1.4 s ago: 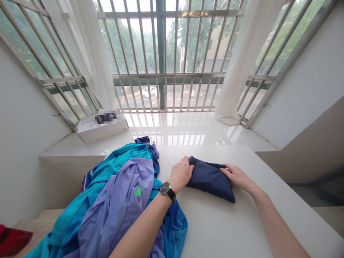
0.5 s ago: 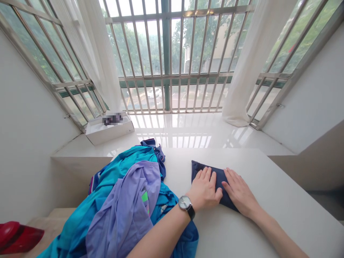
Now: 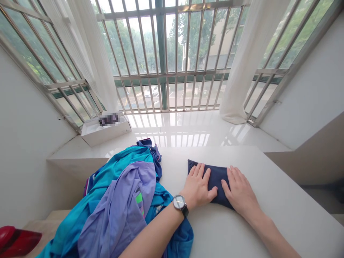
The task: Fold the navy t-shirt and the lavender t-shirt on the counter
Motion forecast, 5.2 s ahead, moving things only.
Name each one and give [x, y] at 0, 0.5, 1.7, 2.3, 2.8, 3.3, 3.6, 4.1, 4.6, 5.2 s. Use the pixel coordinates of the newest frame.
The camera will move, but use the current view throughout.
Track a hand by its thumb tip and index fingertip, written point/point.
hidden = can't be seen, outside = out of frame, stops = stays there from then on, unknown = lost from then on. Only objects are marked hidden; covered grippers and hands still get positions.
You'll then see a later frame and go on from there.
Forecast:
left hand: [217, 188]/[210, 169] [215, 189]/[203, 168] [193, 165]/[192, 167] [192, 164]/[192, 167] [197, 172]/[199, 164] [199, 172]/[198, 169] [196, 171]/[190, 170] [193, 167]/[189, 166] [192, 163]/[188, 164] [194, 162]/[193, 164]
right hand: [223, 180]/[226, 167] [219, 184]/[224, 171] [227, 175]/[233, 184] [231, 177]/[239, 186] [229, 173]/[228, 168] [228, 175]/[226, 172] [226, 172]/[227, 175] [226, 170]/[233, 175] [231, 167]/[234, 173] [226, 170]/[233, 175]

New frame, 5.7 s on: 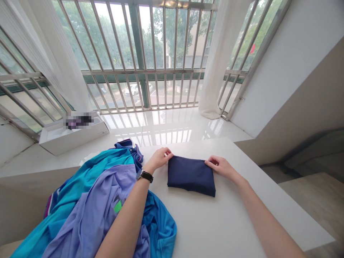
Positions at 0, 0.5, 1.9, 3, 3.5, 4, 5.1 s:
navy t-shirt: [191, 175] [191, 174] [191, 170] [209, 187] [209, 186] [195, 174] [193, 171]
left hand: [173, 154]/[171, 155] [175, 157]/[168, 163] [174, 152]/[171, 151] [222, 214]/[213, 174] [211, 192]/[197, 162] [199, 178]/[189, 161] [192, 171]/[189, 159]
right hand: [206, 162]/[210, 166] [205, 162]/[211, 166] [206, 163]/[213, 165] [203, 160]/[200, 158] [206, 161]/[204, 152] [199, 166]/[193, 159] [194, 170]/[194, 158]

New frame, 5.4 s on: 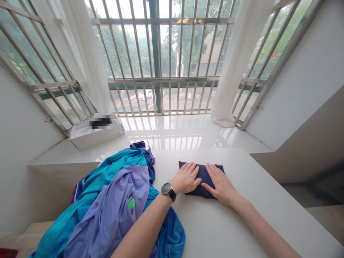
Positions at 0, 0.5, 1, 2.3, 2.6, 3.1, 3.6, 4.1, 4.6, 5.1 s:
left hand: [201, 179]/[199, 167] [207, 187]/[199, 167] unknown
right hand: [202, 184]/[204, 166] [207, 179]/[208, 165] stops

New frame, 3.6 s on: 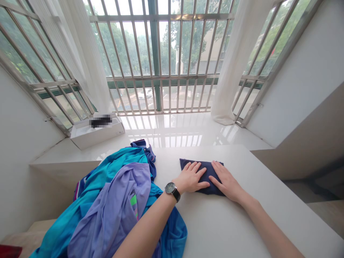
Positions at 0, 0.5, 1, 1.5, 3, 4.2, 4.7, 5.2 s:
navy t-shirt: [205, 176] [206, 177] [205, 176] [205, 176] [205, 176] [204, 175] [203, 175] [226, 163]
left hand: [210, 185]/[206, 169] [211, 187]/[206, 169] [211, 186]/[201, 163] unknown

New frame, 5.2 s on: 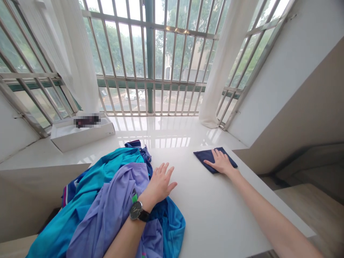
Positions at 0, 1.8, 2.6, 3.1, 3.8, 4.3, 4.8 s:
navy t-shirt: [215, 160] [241, 160] stops
lavender t-shirt: [115, 208] [204, 200] [176, 186] [166, 179] [171, 177] [172, 162] [153, 152]
left hand: [175, 182]/[174, 168] [201, 125]/[194, 128] [119, 128]/[118, 131] [130, 143]/[129, 135] [194, 153]/[193, 154] [168, 127]/[168, 128] [157, 73]/[165, 74]
right hand: [205, 160]/[213, 150] [201, 171]/[192, 166] [206, 184]/[201, 182] [202, 166]/[200, 167] [195, 181]/[191, 172] [213, 165]/[194, 163] [184, 207]/[175, 192]

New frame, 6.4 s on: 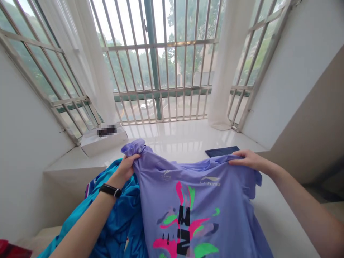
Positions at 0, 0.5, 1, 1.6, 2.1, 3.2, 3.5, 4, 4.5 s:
lavender t-shirt: [192, 211] [198, 203] [198, 209] [211, 214] [216, 214] [201, 229] [192, 216] [189, 207] [183, 204]
right hand: [229, 162]/[231, 163] [216, 163]/[216, 160] [255, 216]/[262, 212] [269, 219]/[270, 227] [270, 215]/[267, 219] [257, 215]/[262, 218] [197, 173]/[197, 172] [192, 168]/[192, 165] [189, 170]/[189, 161]

